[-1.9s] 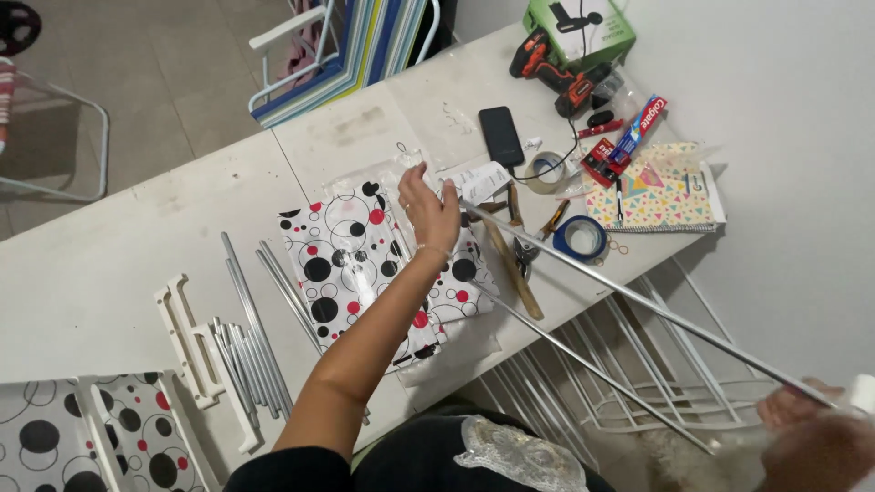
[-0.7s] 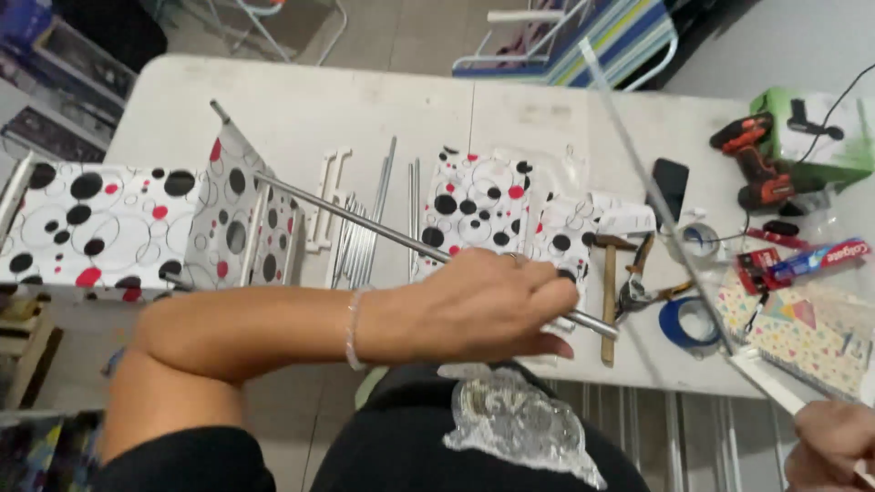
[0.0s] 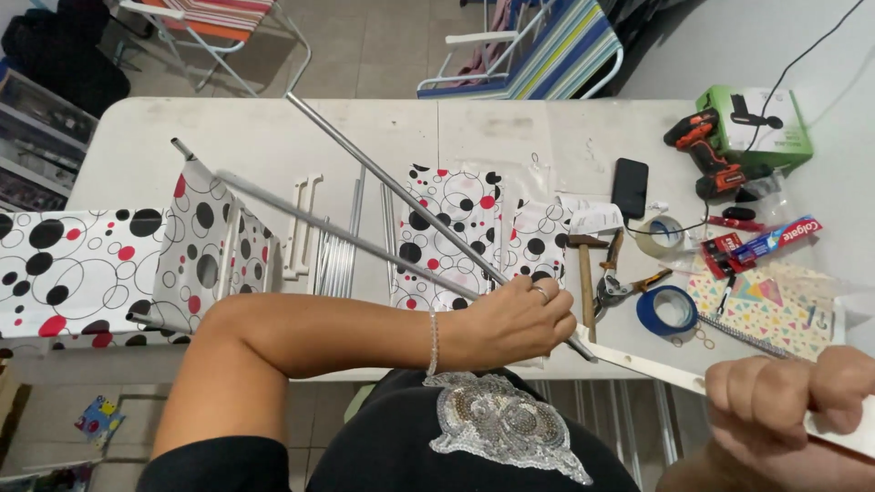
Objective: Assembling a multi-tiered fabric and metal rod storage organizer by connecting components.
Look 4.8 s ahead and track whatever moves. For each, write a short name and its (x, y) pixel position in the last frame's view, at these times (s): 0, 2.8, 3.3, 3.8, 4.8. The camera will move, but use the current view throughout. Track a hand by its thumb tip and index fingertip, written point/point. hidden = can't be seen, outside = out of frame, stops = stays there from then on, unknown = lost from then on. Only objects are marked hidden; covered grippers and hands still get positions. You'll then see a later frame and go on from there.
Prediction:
long metal rod: (388, 257) (377, 243) (384, 247) (380, 245) hidden
long metal rod: (440, 227) (385, 260) (386, 266) (380, 267) (374, 262)
white plastic connector bar: (722, 391) hidden hidden (667, 231) (281, 244)
left hand: (542, 325)/(552, 316) (379, 193)/(375, 189) (398, 212)/(371, 199) (400, 218)/(368, 203) (228, 356)/(200, 329)

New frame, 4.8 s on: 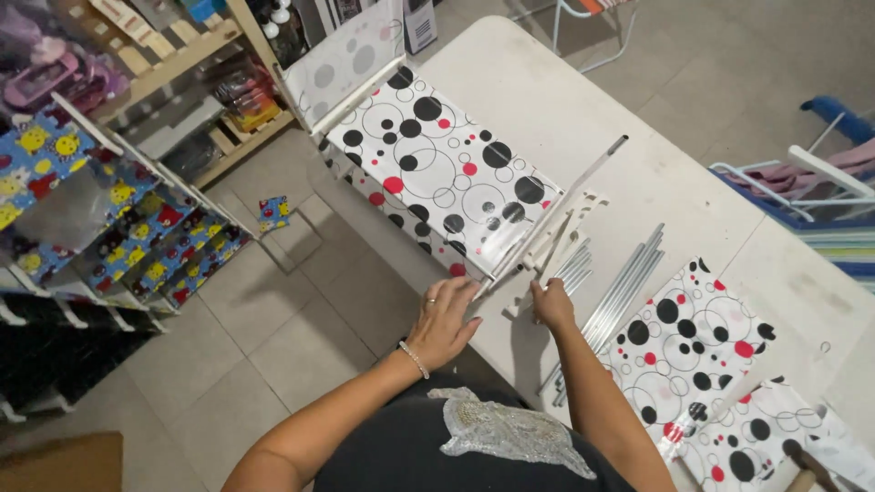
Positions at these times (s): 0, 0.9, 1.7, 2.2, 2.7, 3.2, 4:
polka-dot fabric shelf rack: (435, 171) (439, 163) (435, 164) (429, 164) (429, 172) (447, 162) (449, 155)
small polka-dot fabric panel: (544, 221) (553, 224) (554, 211) (543, 223) (546, 221) (560, 221) (527, 250)
short metal rod with black tip: (483, 288) (501, 286) (488, 296) (488, 296) (488, 296) (488, 296) hidden
short metal rod with black tip: (591, 168) (600, 172) (596, 169) (595, 164) (605, 163) (611, 153) (535, 227)
left hand: (480, 321)/(480, 286) (565, 203)/(572, 190) (560, 200)/(571, 195) (590, 159)/(600, 169) (624, 151)/(593, 188) (642, 141)/(600, 169) (533, 268)/(550, 252)
right hand: (527, 283)/(543, 289) (485, 281)/(502, 311) (613, 150)/(595, 150) (579, 190)/(567, 183) (554, 210)/(556, 199) (604, 219)/(596, 206) (508, 283)/(501, 279)

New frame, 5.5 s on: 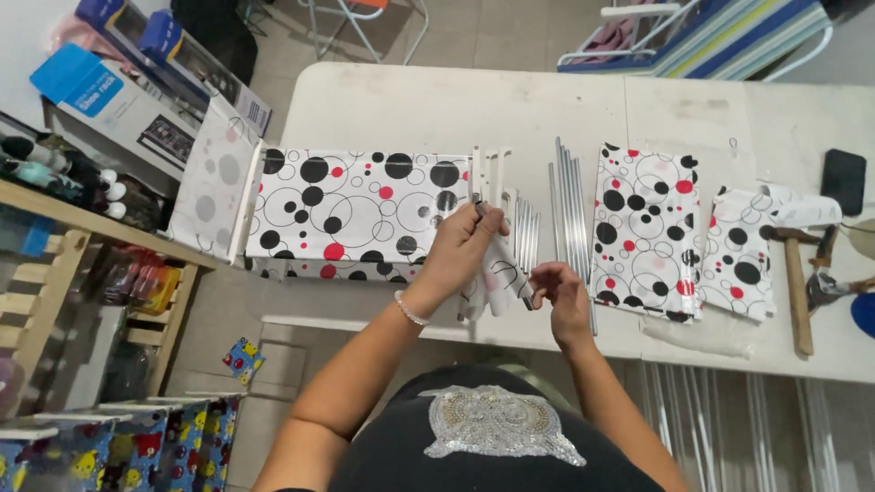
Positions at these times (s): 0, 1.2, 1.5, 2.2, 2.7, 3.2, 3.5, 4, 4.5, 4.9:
small polka-dot fabric panel: (498, 267) (552, 255) (521, 251) (496, 273) (552, 251) (563, 290) (698, 303) (734, 261) stops
short metal rod with black tip: (525, 295) (591, 234) (594, 262) (578, 258) (599, 246) (657, 277) (791, 267) (807, 217) (557, 282) (545, 271)
short metal rod with black tip: (480, 239) (519, 230) (482, 237) (431, 277) (571, 208) (504, 182) (547, 228) (542, 246) (513, 254) (523, 244)
left hand: (499, 209)/(507, 229) (505, 190)/(513, 217) (467, 190)/(474, 215) (417, 188)/(436, 222) (580, 199)/(580, 203) (483, 144)/(495, 157) (534, 187)/(543, 200) (536, 207)/(550, 213) (523, 272)/(512, 254) (532, 267)/(522, 246)
right hand: (573, 276)/(532, 272) (590, 252)/(581, 259) (583, 276)/(582, 296) (575, 290)/(575, 302) (587, 275)/(581, 281) (646, 281)/(653, 285) (762, 275)/(767, 267) (787, 227)/(808, 226) (578, 295)/(571, 290) (536, 293)/(530, 283)

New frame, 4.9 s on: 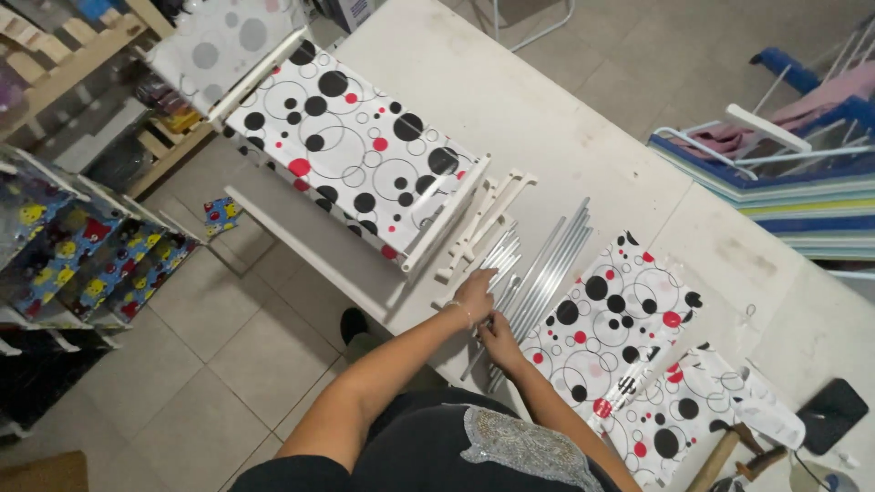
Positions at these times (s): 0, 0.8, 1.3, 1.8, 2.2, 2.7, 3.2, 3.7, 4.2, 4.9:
polka-dot fabric shelf rack: (353, 150) (321, 130) (331, 112) (394, 115) (398, 118) (375, 80) (330, 49) (298, 41) (304, 59) (330, 87)
small polka-dot fabric panel: (226, 41) outside (159, 31) (253, 132) (277, 156) (294, 141) (230, 57) (131, 67) (170, 102) (293, 157)
short metal rod with black tip: hidden (104, 38) (116, 102) (297, 207) (328, 225) (409, 197) (370, 126) (309, 122) (342, 145) (370, 179)
short metal rod with black tip: hidden outside outside (266, 97) (275, 111) (256, 109) (238, 38) (127, 72) (127, 72) (210, 160)
left hand: (488, 296)/(493, 271) (223, 119)/(198, 96) (221, 159)/(215, 158) (323, 247)/(324, 232) (283, 141)/(292, 123) (266, 152)/(278, 151) (234, 104)/(252, 94) (353, 119)/(344, 95) (366, 120)/(346, 135) (295, 155)/(279, 113)
right hand: (476, 321)/(480, 309) (413, 175)/(420, 170) (430, 122)/(446, 108) (387, 178)/(378, 172) (351, 251)/(360, 236) (415, 234)/(409, 227) (388, 185)/(375, 172) (375, 201)/(364, 209) (406, 221)/(394, 223) (402, 206)/(397, 204)

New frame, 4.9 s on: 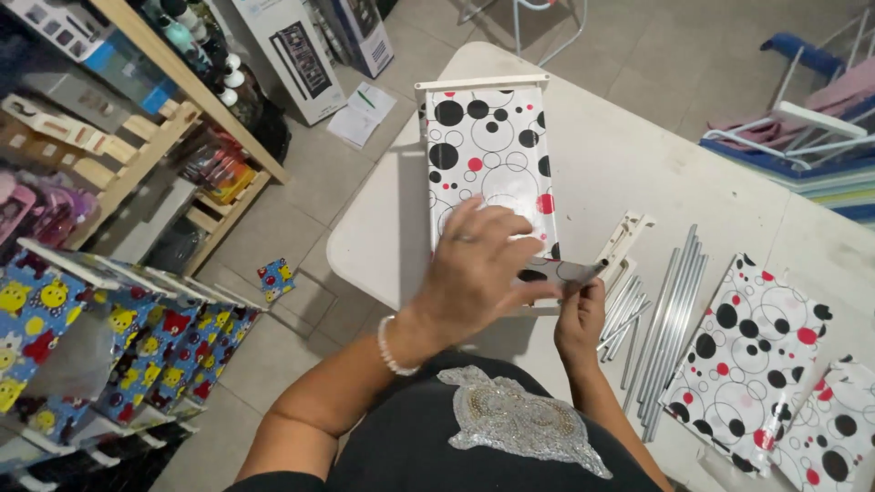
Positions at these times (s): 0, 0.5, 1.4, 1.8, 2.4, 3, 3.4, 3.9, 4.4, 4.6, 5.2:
small polka-dot fabric panel: (526, 276) (486, 258) (469, 242) (463, 250) (445, 236) (537, 268) (465, 264) (473, 238) (554, 313) (601, 291) (747, 385)
short metal rod with black tip: (585, 279) (540, 251) (519, 255) (518, 253) (526, 246) (652, 242) (505, 247) (514, 233) (575, 319) (615, 332) hidden
short metal rod with black tip: (408, 279) (424, 303) (407, 273) (395, 277) (393, 273) (401, 270) (388, 275) stops
left hand: (552, 283)/(533, 244) (430, 310)/(431, 301) (415, 278)/(413, 271) (404, 288)/(403, 273) (408, 270)/(405, 258) (417, 272)/(424, 242) (395, 282)/(400, 263) (415, 312)/(406, 301) (550, 298)/(546, 295) (537, 249)/(534, 262) (706, 332)/(714, 329)
right hand: (578, 285)/(568, 282) (527, 258)/(524, 264) (509, 259)/(506, 263) (507, 261)/(503, 264) (511, 246)/(506, 238) (634, 237)/(611, 236) (501, 246)/(497, 251) (509, 241)/(497, 230) (598, 337)/(582, 309) (621, 351)/(613, 345) (719, 374)/(701, 347)

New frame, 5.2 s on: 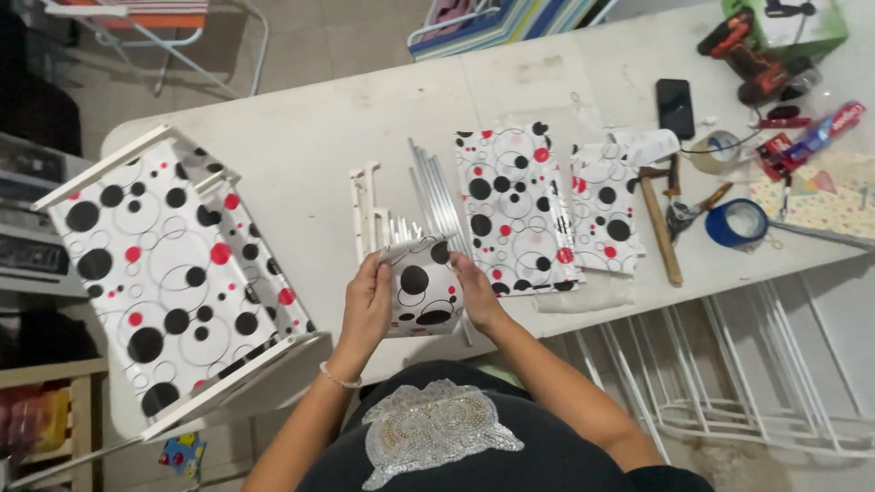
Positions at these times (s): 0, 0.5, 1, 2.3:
polka-dot fabric shelf rack: (164, 280) (164, 280) (164, 280) (197, 275)
small polka-dot fabric panel: (422, 287) (605, 220) (582, 232) hidden
short metal rod with black tip: (75, 462) (75, 462) (75, 462) (153, 422)
left hand: (383, 265)/(398, 252) (451, 266)/(445, 252) (338, 341)/(334, 335) (216, 372)/(204, 365)
right hand: (462, 264)/(442, 252) (624, 203)/(628, 207) (405, 227)/(393, 210) (126, 456)/(164, 434)

